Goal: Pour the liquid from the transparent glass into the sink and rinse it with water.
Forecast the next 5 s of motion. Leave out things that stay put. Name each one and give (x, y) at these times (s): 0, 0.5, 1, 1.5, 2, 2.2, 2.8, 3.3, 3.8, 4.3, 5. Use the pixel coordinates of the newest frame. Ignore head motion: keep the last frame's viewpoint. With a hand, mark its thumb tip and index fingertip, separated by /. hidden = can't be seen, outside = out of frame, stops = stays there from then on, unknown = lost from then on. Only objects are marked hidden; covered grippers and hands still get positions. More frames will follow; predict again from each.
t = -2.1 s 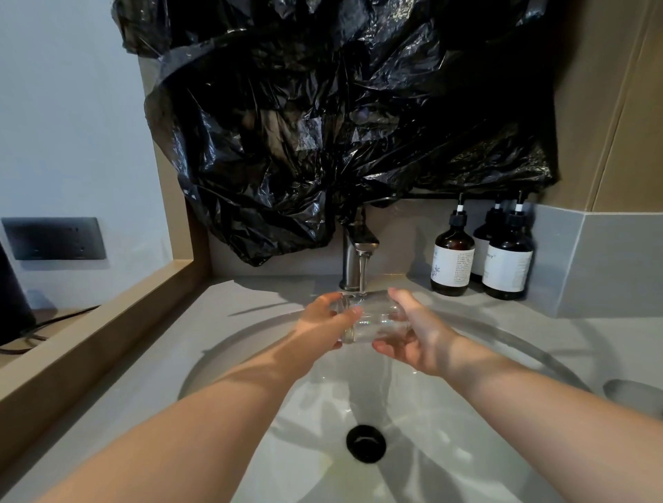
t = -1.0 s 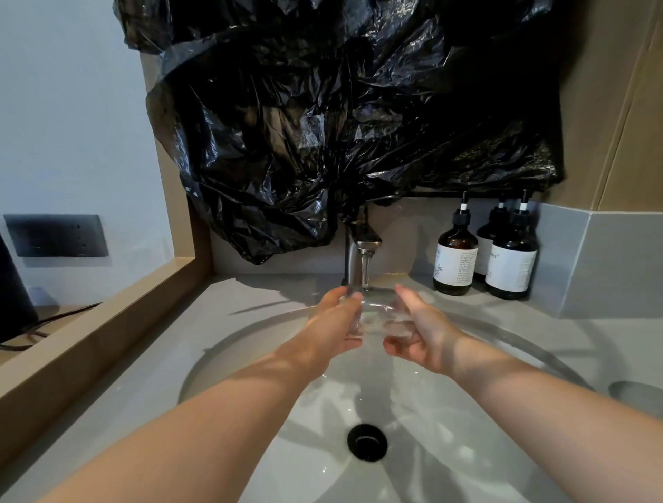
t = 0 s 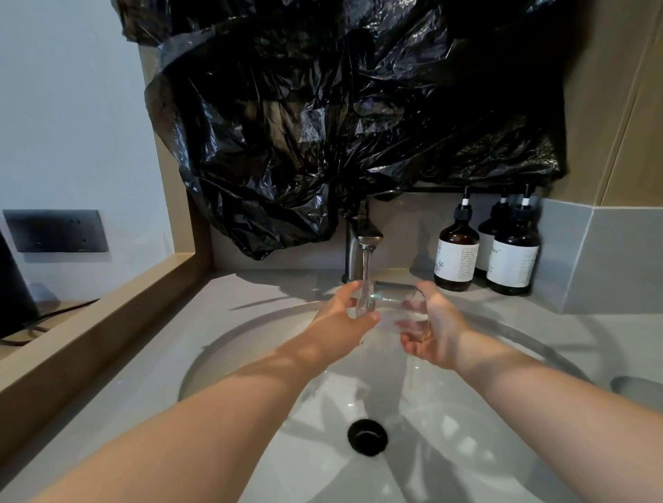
transparent iridescent glass: (392, 307) (363, 308) (360, 309) (372, 311) (382, 298) (376, 298) (358, 317) (370, 311) (363, 300) (363, 320) (379, 340)
left hand: (380, 310)/(362, 276) (369, 346)/(352, 295) (384, 322)/(364, 314) (375, 333)/(351, 273) (373, 308)/(358, 271) (360, 303)/(357, 277) (338, 282)/(350, 311) (380, 311)/(360, 292) (376, 322)/(356, 292) (324, 317)/(368, 279) (356, 340)/(394, 325)
right hand: (410, 281)/(399, 307) (358, 281)/(359, 273) (388, 269)/(367, 298) (384, 283)/(376, 306) (400, 293)/(380, 316) (391, 286)/(373, 308) (368, 314)/(364, 285) (378, 278)/(376, 295) (391, 239)/(399, 222) (395, 225)/(388, 182) (407, 239)/(392, 196)

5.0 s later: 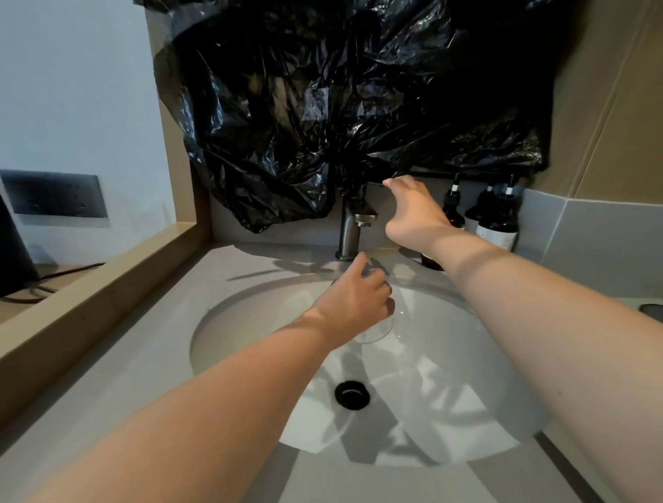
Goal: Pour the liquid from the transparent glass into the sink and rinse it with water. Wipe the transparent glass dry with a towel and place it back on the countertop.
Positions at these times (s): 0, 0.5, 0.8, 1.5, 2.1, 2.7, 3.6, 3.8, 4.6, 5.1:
transparent iridescent glass: (368, 309) (416, 316) (527, 327) (522, 339) (391, 316) (359, 319) (357, 338) (356, 327) stops
dark brown towel: hidden hidden outside outside (542, 334) (391, 301) (389, 331) (389, 320) (400, 319) (395, 343)
left hand: (347, 309)/(382, 297) (428, 351)/(407, 295) (542, 362)/(503, 299) (538, 378)/(500, 304) (422, 317)/(398, 317) (349, 276)/(369, 310) (352, 279)/(360, 315) (341, 274)/(347, 303) (343, 277)/(362, 310) (341, 274)/(359, 302)
right hand: (399, 219)/(387, 179) (434, 246)/(433, 195) (621, 312)/(605, 248) outside (494, 295)/(493, 292) (378, 279)/(364, 275) (380, 313)/(364, 304) (375, 302)/(362, 291) (398, 301)/(373, 283) (383, 312)/(353, 299)

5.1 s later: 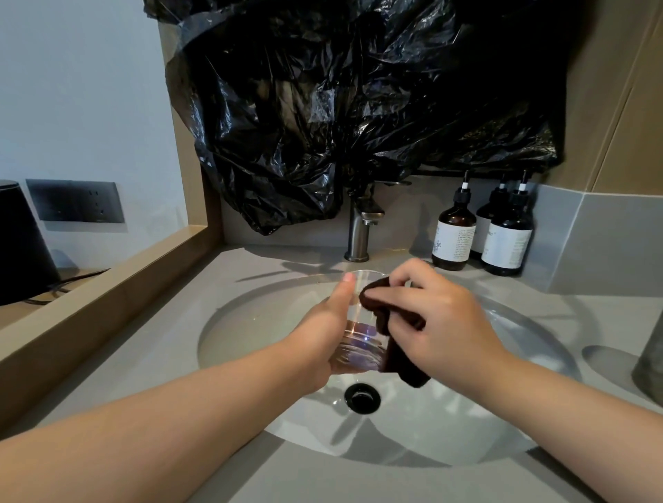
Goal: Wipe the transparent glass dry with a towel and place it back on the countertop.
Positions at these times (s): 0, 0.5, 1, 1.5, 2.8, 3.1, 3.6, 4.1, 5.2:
transparent iridescent glass: (364, 323) (373, 319) (374, 321) (376, 323) (364, 325) (368, 317) (381, 332) (383, 329) (368, 323)
dark brown towel: (399, 337) (436, 322) (459, 361) (447, 359) (442, 381) (452, 357) (464, 372) (455, 343) (424, 364)
left hand: (347, 272)/(367, 302) (357, 275)/(380, 307) (361, 274)/(386, 315) (379, 277)/(386, 302) (356, 272)/(385, 317) (355, 270)/(382, 309) (370, 283)/(386, 327) (377, 287)/(383, 320) (359, 277)/(382, 314)
right hand: (389, 309)/(359, 296) (428, 282)/(401, 271) (403, 305)/(398, 298) (398, 278)/(396, 265) (385, 303)/(368, 287) (422, 271)/(408, 281) (404, 300)/(403, 306) (431, 247)/(432, 235) (404, 280)/(387, 262)

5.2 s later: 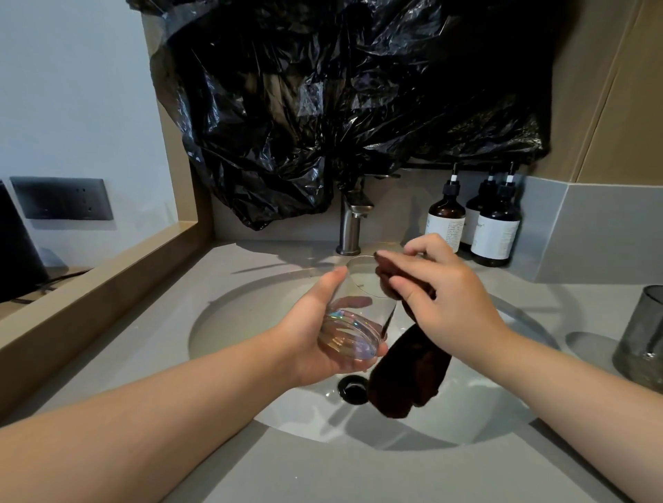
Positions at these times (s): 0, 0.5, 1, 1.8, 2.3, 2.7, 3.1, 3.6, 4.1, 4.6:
transparent iridescent glass: (357, 314) (365, 312) (372, 318) (356, 302) (355, 300) (362, 308) (372, 321) (369, 312) (361, 300) (359, 297)
dark brown towel: (412, 353) (440, 357) (433, 356) (415, 379) (425, 369) (449, 358) (456, 368) (436, 354) (420, 354) (440, 344)
left hand: (348, 269)/(372, 306) (354, 273)/(378, 313) (373, 280)/(373, 300) (335, 266)/(370, 301) (340, 265)/(374, 305) (348, 271)/(383, 314) (373, 277)/(378, 294) (372, 275)/(387, 313) (351, 257)/(386, 297) (348, 258)/(381, 297)
right hand: (392, 271)/(376, 254) (394, 283)/(394, 297) (390, 270)/(389, 269) (353, 315)/(338, 295) (383, 276)/(371, 254) (394, 288)/(391, 295) (391, 294)/(393, 305) (390, 264)/(390, 257) (398, 265)/(387, 238) (402, 260)/(393, 268)

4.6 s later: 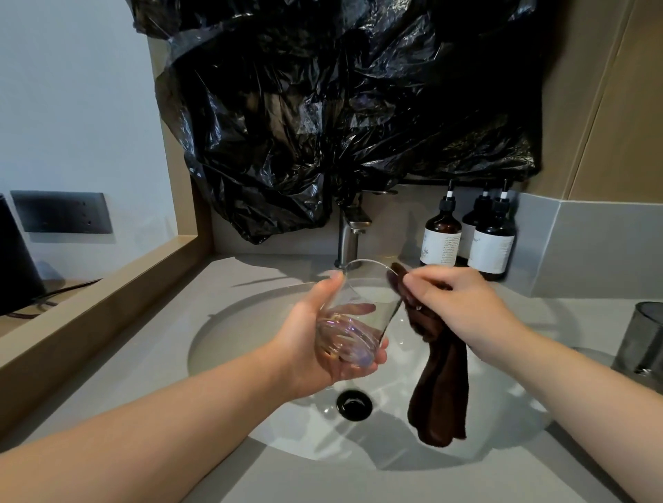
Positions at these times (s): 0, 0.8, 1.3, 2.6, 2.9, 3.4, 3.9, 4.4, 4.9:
transparent iridescent glass: (358, 313) (365, 293) (369, 325) (368, 348) (364, 335) (389, 363) (377, 351) stops
dark brown towel: (439, 361) (425, 386) (448, 378) (430, 376) (441, 377) (426, 399) (430, 384) (433, 384) (419, 377)
left hand: (347, 274)/(380, 313) (401, 342)/(379, 283) (396, 338)/(374, 308) (394, 349)/(374, 349) (386, 334)/(379, 332) (406, 390)/(396, 351) (397, 373)/(370, 340) (397, 372)/(369, 333) (401, 372)/(373, 339)
right hand: (401, 276)/(392, 284) (401, 289)/(403, 316) (409, 299)/(399, 310) (396, 336)/(385, 326) (401, 331)/(395, 322) (399, 313)/(388, 314) (390, 327)/(394, 320) (399, 338)/(400, 330) (387, 317)/(389, 312)

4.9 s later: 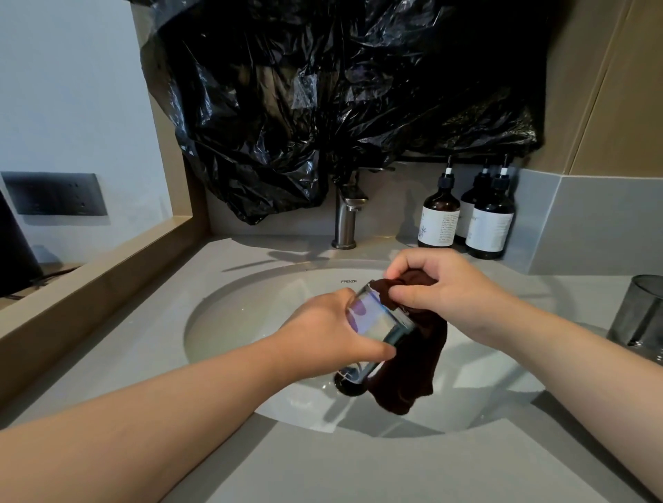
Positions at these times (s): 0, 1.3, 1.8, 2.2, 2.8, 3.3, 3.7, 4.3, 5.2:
transparent iridescent glass: (372, 328) (381, 301) (384, 319) (363, 300) (375, 313) (376, 313) (368, 317) (379, 310) (385, 319)
dark brown towel: (412, 351) (473, 371) (466, 375) (457, 347) (418, 374) (411, 372) (435, 361) (419, 366) (430, 375)
left hand: (396, 346)/(368, 316) (389, 322)/(346, 246) (378, 352)/(389, 259) (369, 333)/(354, 265) (380, 345)/(372, 279) (383, 350)/(373, 283) (375, 350)/(369, 277) (383, 345)/(379, 272) (391, 352)/(387, 282)
right hand: (381, 292)/(383, 287) (405, 283)/(424, 308) (390, 298)/(413, 326) (427, 260)/(424, 269) (390, 323)/(366, 322) (406, 356)/(345, 308) (422, 345)/(398, 328) (413, 326)/(355, 309) (390, 364)/(352, 325)

